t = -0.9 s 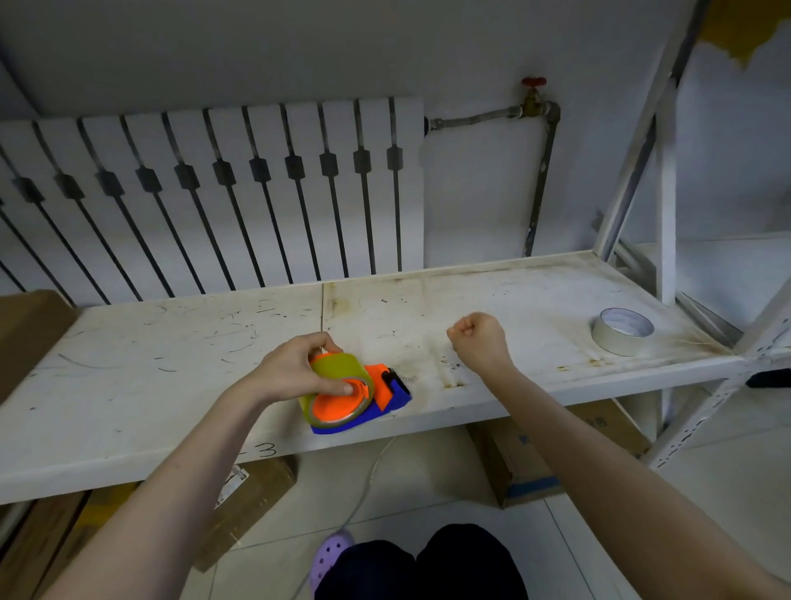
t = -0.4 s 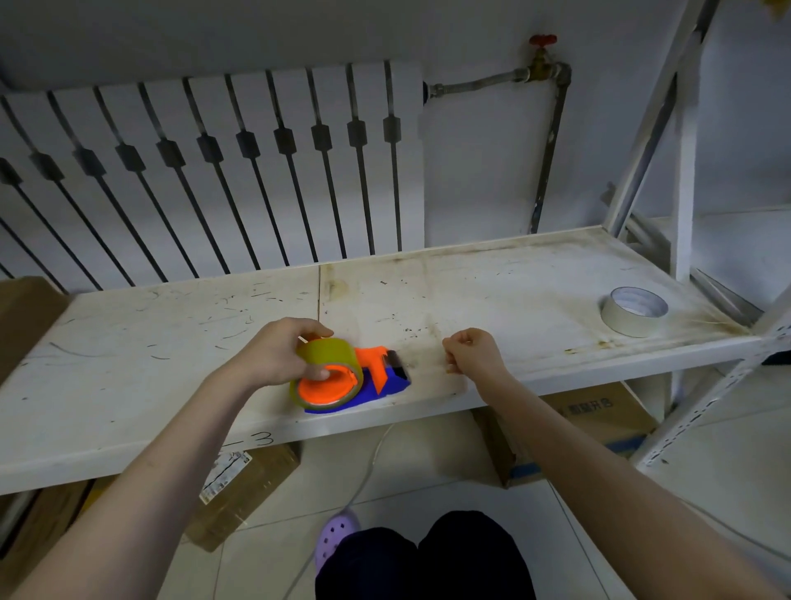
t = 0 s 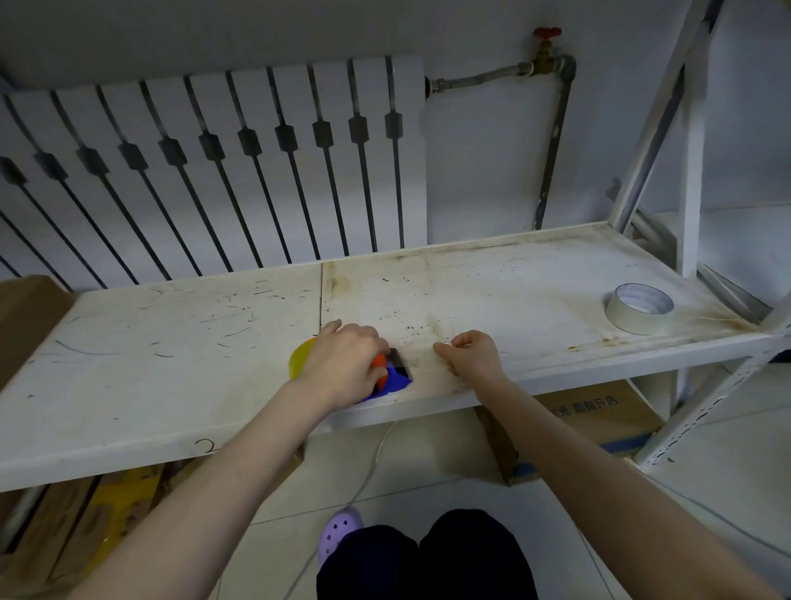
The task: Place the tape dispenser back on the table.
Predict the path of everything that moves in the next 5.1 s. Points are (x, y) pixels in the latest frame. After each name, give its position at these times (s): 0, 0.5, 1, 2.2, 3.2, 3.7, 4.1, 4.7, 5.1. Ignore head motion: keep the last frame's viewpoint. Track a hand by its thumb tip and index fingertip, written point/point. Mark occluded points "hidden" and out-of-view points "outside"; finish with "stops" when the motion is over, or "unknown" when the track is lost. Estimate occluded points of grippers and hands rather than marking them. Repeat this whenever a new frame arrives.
orange and blue tape dispenser with yellow tape: (347, 370) (347, 370) (348, 368) (351, 366) (383, 347) (387, 343) (394, 344) (394, 355) (403, 350)
left hand: (385, 363)/(386, 351) (380, 377)/(384, 360) (373, 379)/(377, 360) (413, 380)/(392, 356) (428, 354)/(408, 318) (428, 357)/(401, 313) (427, 352)/(400, 309) (426, 348)/(397, 305) (416, 342)/(388, 299)
right hand: (436, 345)/(452, 347) (433, 351)/(447, 349) (431, 335)/(444, 332) (432, 338)/(445, 330) (451, 301)/(449, 289) (445, 295)/(464, 292) (446, 292)/(464, 291) (431, 307)/(442, 312) (418, 303)/(426, 312)

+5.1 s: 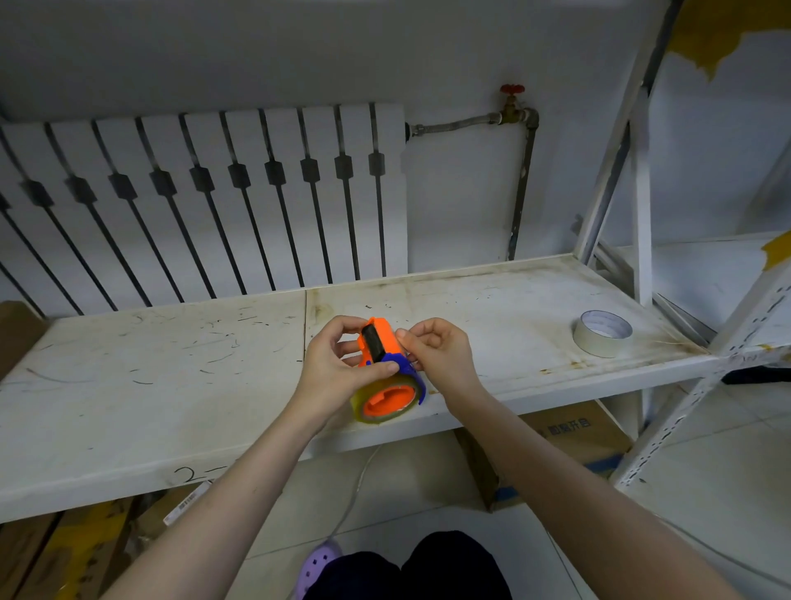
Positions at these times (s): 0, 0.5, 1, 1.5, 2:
orange and blue tape dispenser with yellow tape: (387, 372) (390, 363) (393, 361) (428, 360) (525, 319)
left hand: (399, 365)/(373, 324) (388, 352)/(362, 312) (386, 342)/(363, 311) (406, 311)/(400, 317) (420, 332)/(422, 329)
right hand: (401, 328)/(408, 337) (410, 322)/(432, 317) (406, 351)/(399, 319) (421, 417)/(454, 331) (501, 346)/(550, 306)

